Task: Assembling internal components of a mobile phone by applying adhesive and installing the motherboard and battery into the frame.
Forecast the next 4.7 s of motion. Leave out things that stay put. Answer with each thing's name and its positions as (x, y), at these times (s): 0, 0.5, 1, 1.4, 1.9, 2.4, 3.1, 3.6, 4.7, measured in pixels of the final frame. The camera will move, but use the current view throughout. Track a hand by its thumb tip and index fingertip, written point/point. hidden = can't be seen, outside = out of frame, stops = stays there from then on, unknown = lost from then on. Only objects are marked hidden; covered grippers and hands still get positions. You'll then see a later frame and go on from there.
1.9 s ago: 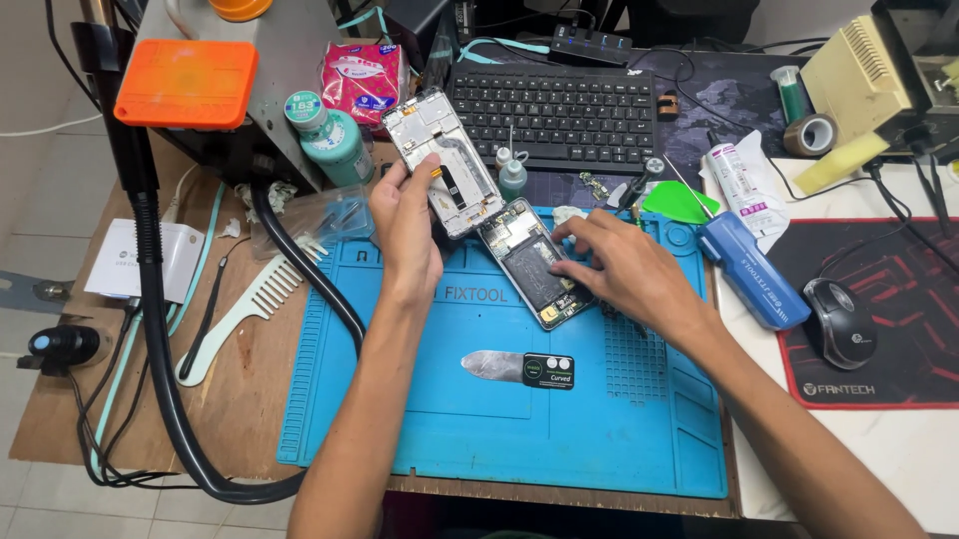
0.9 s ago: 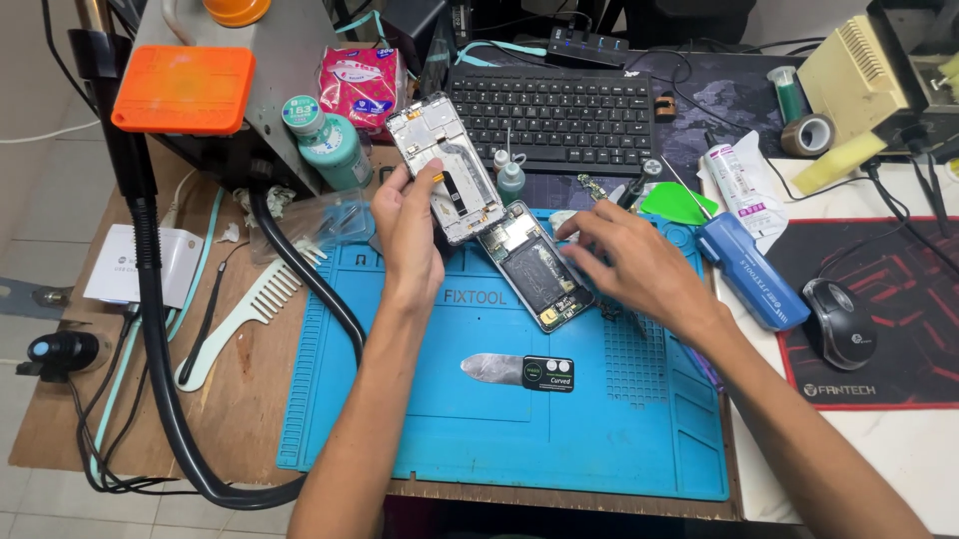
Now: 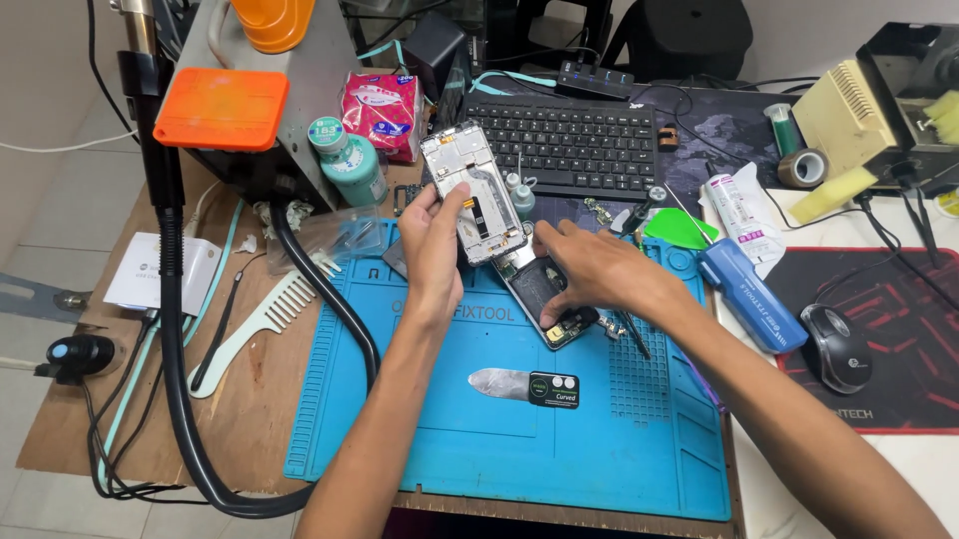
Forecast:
white phone display frame: (472, 192) (469, 187) (473, 189) (518, 199) (553, 214) (580, 251) (590, 246) (585, 241) (481, 192)
black phone battery: (542, 286) (548, 284) (557, 276) (632, 257) (632, 236) (585, 269) (591, 264) (587, 255) (486, 204)
left hand: (464, 187)/(455, 172) (468, 177)/(460, 161) (470, 180)/(462, 165) (509, 190)/(505, 172) (566, 243)/(548, 189) (581, 237)/(576, 211) (597, 253)/(593, 216) (587, 242)/(589, 209) (477, 179)/(473, 168)
right hand: (548, 333)/(543, 252) (552, 323)/(554, 255) (558, 281)/(563, 263) (627, 246)/(589, 258) (647, 242)/(668, 181) (607, 259)/(608, 233) (607, 256)/(619, 226) (602, 261)/(603, 227) (555, 250)/(544, 238)

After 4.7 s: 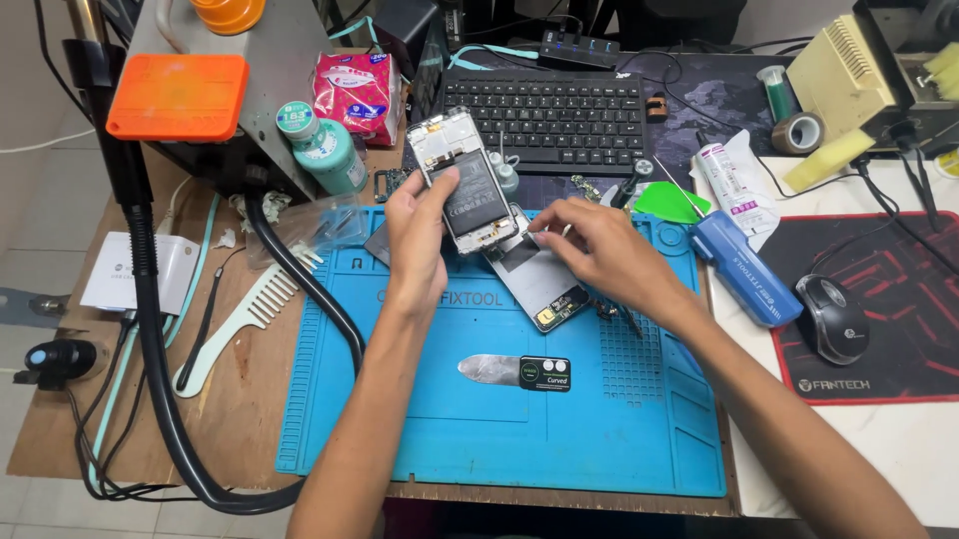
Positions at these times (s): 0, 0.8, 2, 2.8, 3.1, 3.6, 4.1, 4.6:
white phone display frame: (463, 180) (447, 181) (619, 266) (619, 271) (609, 268) (611, 261) (622, 259) (595, 256)
black phone battery: (469, 192) (454, 194) (620, 281) (621, 286) (610, 285) (605, 298) (619, 294) (593, 291)
green phone motherboard: hidden hidden (534, 233) (525, 220) (522, 223) (598, 261) (625, 255) (621, 266)
left hand: (457, 166)/(453, 155) (443, 165)/(439, 154) (517, 248)/(511, 226) (511, 227)/(520, 210) (520, 223)/(521, 208) (581, 258)/(570, 245) (572, 215)/(572, 212) (598, 236)/(592, 217)
right hand: (543, 237)/(531, 225) (518, 209)/(505, 207) (632, 265)/(628, 247) (630, 269)/(628, 252) (617, 280)/(623, 225) (625, 263)/(603, 249) (633, 262)/(622, 266) (630, 272)/(623, 276)

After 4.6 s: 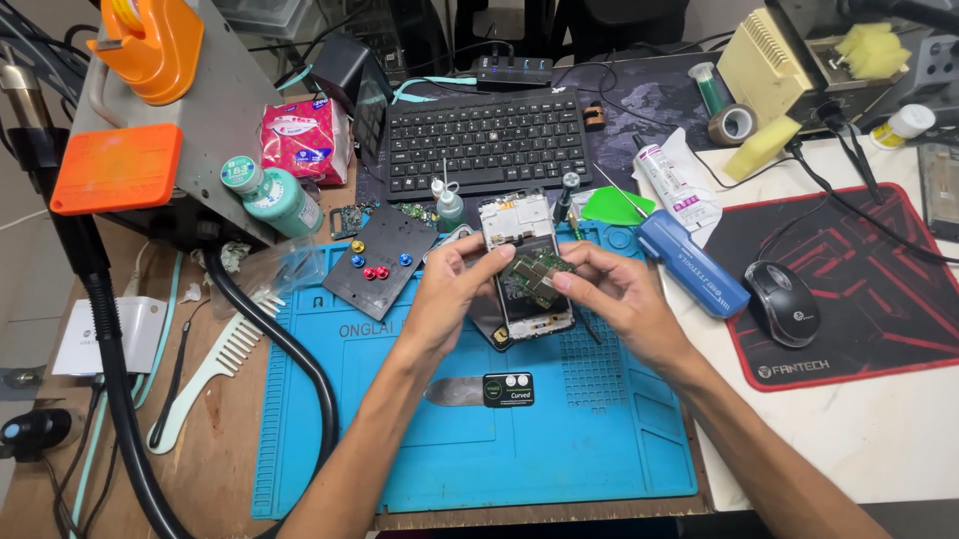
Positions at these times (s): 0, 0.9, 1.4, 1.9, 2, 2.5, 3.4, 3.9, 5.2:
white phone display frame: (526, 265) (552, 302) (549, 302) (543, 297) (538, 294) (462, 287) (448, 331) (455, 329) (443, 331)
black phone battery: (527, 299) (550, 321) (547, 321) (541, 317) (536, 312) (459, 303) (444, 344) (453, 344) (440, 336)
green phone motherboard: (538, 274) (579, 239) (581, 249) (578, 265) (585, 267) (564, 265) (547, 268) (540, 263) (421, 240)
left hand: (522, 246)/(521, 228) (547, 292)/(552, 271) (550, 293)/(554, 269) (538, 288)/(542, 271) (535, 280)/(542, 262) (450, 273)/(453, 251) (450, 316)/(432, 287) (461, 292)/(451, 261) (418, 234)/(419, 233)
right hand: (554, 278)/(550, 282) (597, 245)/(611, 211) (602, 254)/(615, 224) (601, 282)/(602, 249) (607, 277)/(610, 249) (586, 276)/(589, 250) (567, 268)/(563, 238) (558, 265)/(556, 237) (472, 265)/(480, 258)

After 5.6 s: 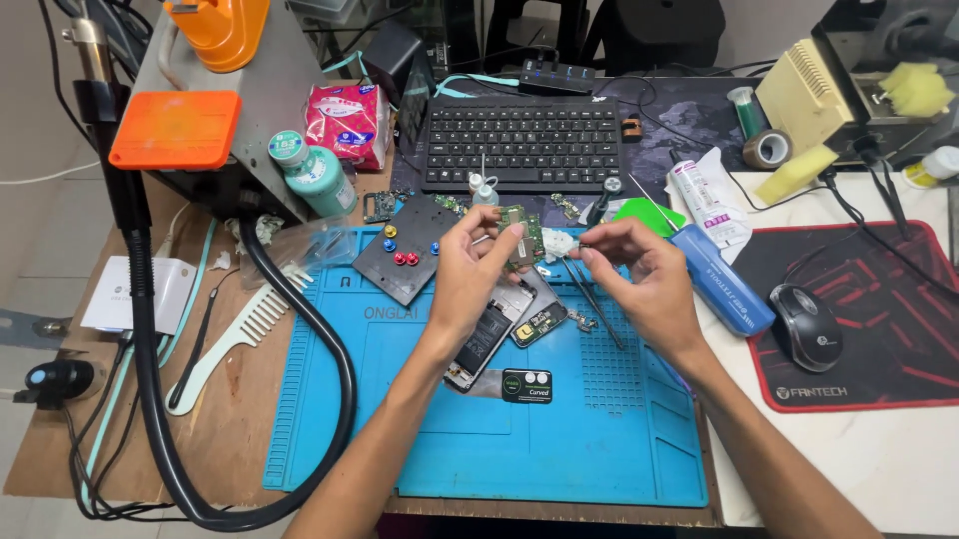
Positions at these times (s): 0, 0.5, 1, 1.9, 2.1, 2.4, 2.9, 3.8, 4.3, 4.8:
green phone motherboard: (518, 237) (598, 242) (595, 257) (593, 258) (591, 259) (590, 265) (585, 267) (576, 241) (558, 257) (547, 262)
left hand: (521, 229)/(519, 224) (600, 228)/(597, 223) (596, 251)/(596, 243) (596, 249)/(599, 240) (596, 250)/(598, 237) (592, 247)/(595, 242) (582, 253)/(586, 254) (562, 213)/(562, 210) (550, 231)/(543, 230) (495, 329)/(468, 273)
right hand: (577, 253)/(576, 229) (648, 222)/(649, 207) (624, 228)/(628, 214) (610, 247)/(613, 225) (608, 249)/(612, 226) (606, 254)/(607, 231) (599, 258)/(601, 234) (621, 239)/(598, 210) (567, 278)/(583, 222) (564, 282)/(567, 243)

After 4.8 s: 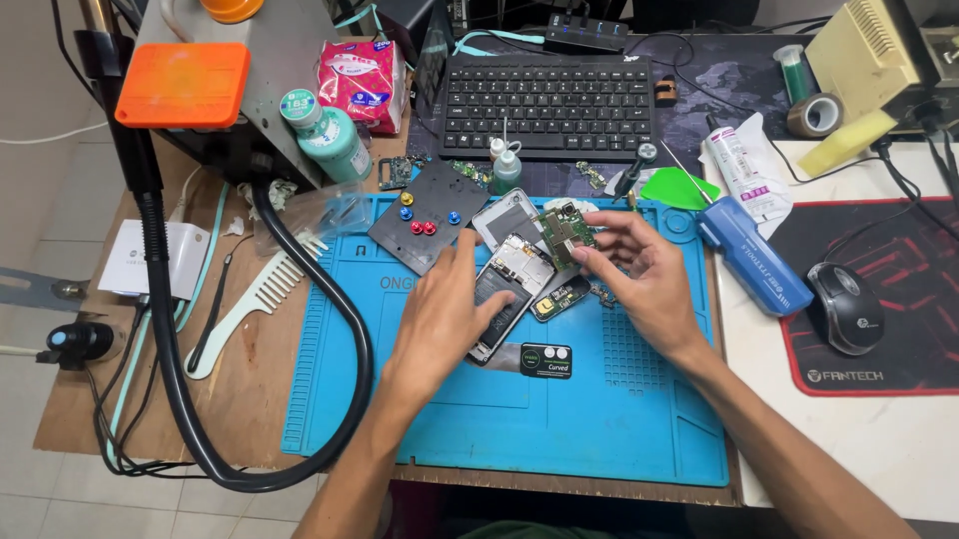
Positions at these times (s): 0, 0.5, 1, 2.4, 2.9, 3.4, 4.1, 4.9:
white phone display frame: (503, 296) (493, 303) (541, 276) (663, 207) (669, 211) (670, 214) (667, 225) (646, 209)
black phone battery: (496, 308) (496, 312) (522, 287) (612, 248) (614, 252) (614, 255) (609, 264) (595, 248)
green phone motherboard: (565, 235) (559, 240) (618, 205) (653, 191) (649, 197) (646, 202) (639, 209) (613, 184)
left hand: (507, 303)/(480, 244) (502, 307)/(485, 245) (523, 270)/(520, 245) (613, 226)/(624, 194) (617, 233)/(628, 197) (619, 232)/(628, 201) (606, 209)/(603, 229) (576, 190)/(577, 208)
right hand: (581, 257)/(587, 216) (576, 259)/(580, 219) (631, 223)/(643, 184) (686, 192)/(697, 168) (677, 195)/(685, 171) (675, 197)/(689, 173) (661, 204)/(673, 186) (689, 196)/(691, 161)

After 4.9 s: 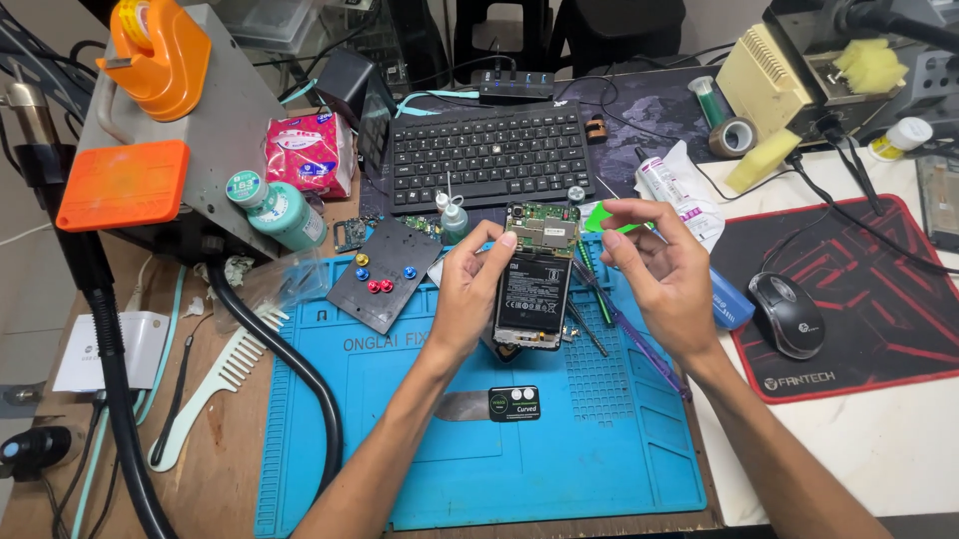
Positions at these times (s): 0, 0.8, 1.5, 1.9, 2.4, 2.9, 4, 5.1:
white phone display frame: (535, 275) (552, 286) (569, 310) (573, 326) (580, 336) (564, 315) (555, 306) (564, 296)
black phone battery: (532, 293) (548, 305) (564, 329) (570, 345) (577, 354) (563, 333) (555, 327) (564, 315)
green phone motherboard: (542, 229) (562, 240) (584, 272) (585, 286) (585, 295) (566, 269) (554, 262) (564, 253)
left hand: (510, 238)/(513, 256) (542, 248)/(542, 265) (567, 267)/(569, 284) (567, 281)/(558, 296) (556, 274)/(560, 308) (541, 251)/(546, 288) (548, 265)/(543, 263) (564, 273)/(564, 265)
right hand: (610, 235)/(608, 202) (597, 239)/(584, 240) (586, 258)/(570, 261) (583, 262)/(576, 276) (575, 272)/(571, 286) (565, 257)/(546, 252) (580, 271)/(580, 274) (586, 256)/(589, 262)

